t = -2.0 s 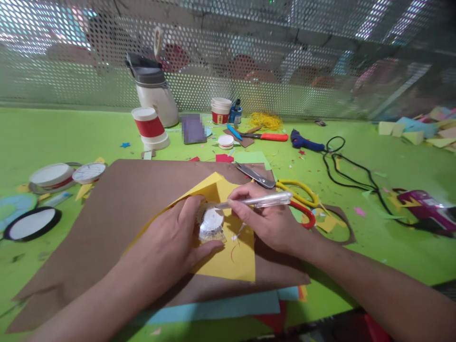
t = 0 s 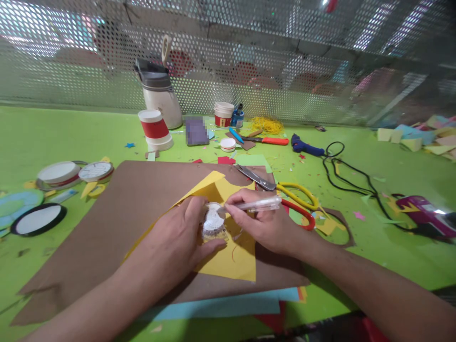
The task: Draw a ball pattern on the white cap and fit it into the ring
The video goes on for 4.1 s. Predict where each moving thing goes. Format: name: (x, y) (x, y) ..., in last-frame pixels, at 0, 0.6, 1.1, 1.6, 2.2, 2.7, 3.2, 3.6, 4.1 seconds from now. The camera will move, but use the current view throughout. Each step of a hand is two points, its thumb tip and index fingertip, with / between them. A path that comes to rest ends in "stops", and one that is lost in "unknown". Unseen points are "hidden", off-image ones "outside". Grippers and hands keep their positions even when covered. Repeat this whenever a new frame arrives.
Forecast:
clear white pen: (249, 205) (252, 203) (250, 204) (252, 206) (253, 206) (241, 210) (230, 214) (237, 212) (231, 216)
small clear plastic ruler: (213, 228) (213, 229) (213, 227) (213, 228) (214, 229) (190, 215) (193, 219) (195, 223) (204, 228)
left hand: (216, 235)/(204, 223) (217, 236)/(204, 223) (218, 236)/(204, 222) (219, 236)/(206, 221) (221, 235)/(205, 219) (214, 226)/(194, 200) unknown
right hand: (226, 209)/(225, 216) (227, 205)/(228, 213) (227, 207)/(226, 216) (229, 209)/(231, 218) (231, 208)/(232, 218) (217, 229)/(218, 203) (212, 234)/(213, 207) (217, 234)/(219, 205) (215, 235)/(211, 210)

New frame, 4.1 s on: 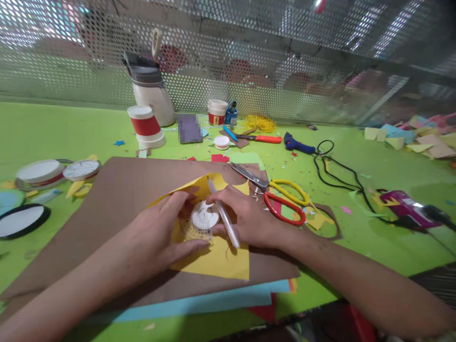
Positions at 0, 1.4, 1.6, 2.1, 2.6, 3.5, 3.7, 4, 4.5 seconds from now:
clear white pen: (224, 214) (238, 207) (260, 194) (247, 204) stops
small clear plastic ruler: (197, 226) (205, 229) stops
left hand: (209, 237)/(197, 207) (213, 239)/(206, 205) (214, 240)/(204, 208) (211, 240)/(204, 212) (212, 241)/(204, 217) (217, 240)/(207, 219) stops
right hand: (208, 233)/(204, 208) (223, 215)/(214, 202) (234, 197)/(223, 198) (224, 207)/(221, 215) (222, 208)/(219, 215) (224, 211)/(221, 221) stops

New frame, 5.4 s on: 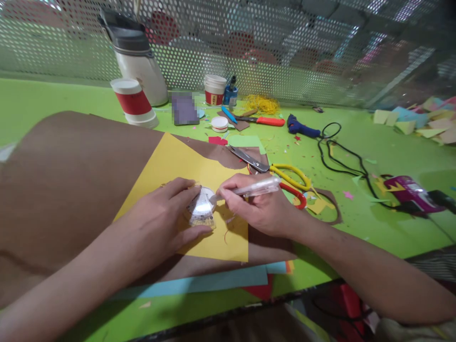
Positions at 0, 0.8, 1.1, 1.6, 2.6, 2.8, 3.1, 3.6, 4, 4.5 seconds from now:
clear white pen: (246, 190) (244, 190) (246, 192) (264, 180) (233, 187) (225, 193) (221, 193) (231, 183) (222, 192) (218, 193)
small clear plastic ruler: (202, 214) (202, 214) (202, 214) (202, 214) (176, 197) (176, 199) (174, 206) (176, 213) (183, 214) (183, 214)
left hand: (210, 222)/(204, 197) (210, 222)/(204, 199) (211, 224)/(206, 198) (213, 223)/(205, 200) (189, 210)/(187, 164) (187, 213)/(186, 163) (183, 219)/(184, 165) (182, 221)/(191, 187) (195, 219)/(194, 179) (206, 214)/(204, 189)
right hand: (222, 194)/(219, 204) (221, 192)/(217, 202) (223, 195)/(220, 206) (231, 181)/(225, 186) (211, 214)/(209, 187) (206, 220)/(206, 190) (205, 214)/(201, 190) (216, 210)/(208, 183) (208, 216)/(200, 191) (206, 218)/(198, 193)

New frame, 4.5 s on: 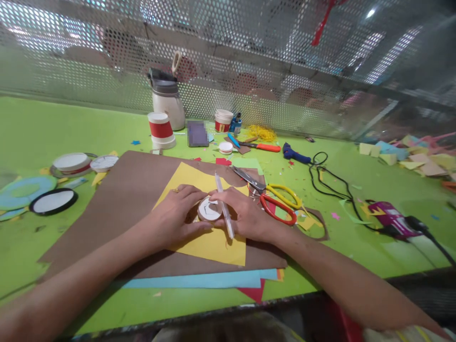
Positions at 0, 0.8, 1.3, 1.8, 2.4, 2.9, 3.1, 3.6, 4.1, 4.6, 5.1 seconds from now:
clear white pen: (224, 205) (256, 191) (268, 185) (254, 199) (252, 196) (242, 181) (239, 181) (236, 182) (236, 183) (239, 190) (239, 194)
right hand: (212, 225)/(208, 204) (231, 192)/(233, 194) (249, 175)/(246, 186) (229, 197)/(231, 202) (225, 198)/(226, 197) (221, 186)/(227, 194) (219, 185)/(223, 193) (216, 188)/(222, 196) (217, 189)/(222, 196) (220, 195)/(220, 197) (220, 197)/(218, 199)

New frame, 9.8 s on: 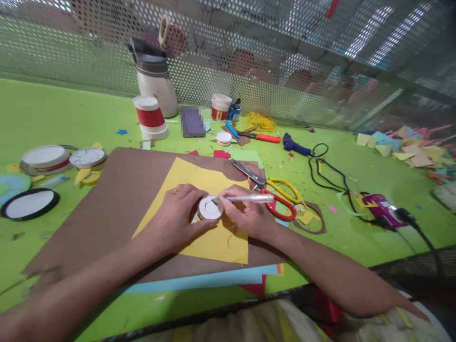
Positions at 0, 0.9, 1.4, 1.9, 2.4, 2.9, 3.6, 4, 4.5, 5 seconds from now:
clear white pen: (242, 199) (243, 197) (244, 198) (246, 201) (236, 211) (253, 199) (243, 195) (243, 194) (243, 196) (242, 203)
left hand: (216, 219)/(209, 202) (216, 219)/(208, 203) (217, 219)/(209, 202) (215, 220)/(199, 202) (208, 217)/(207, 198) (210, 221)/(201, 203) (213, 221)/(202, 206) stops

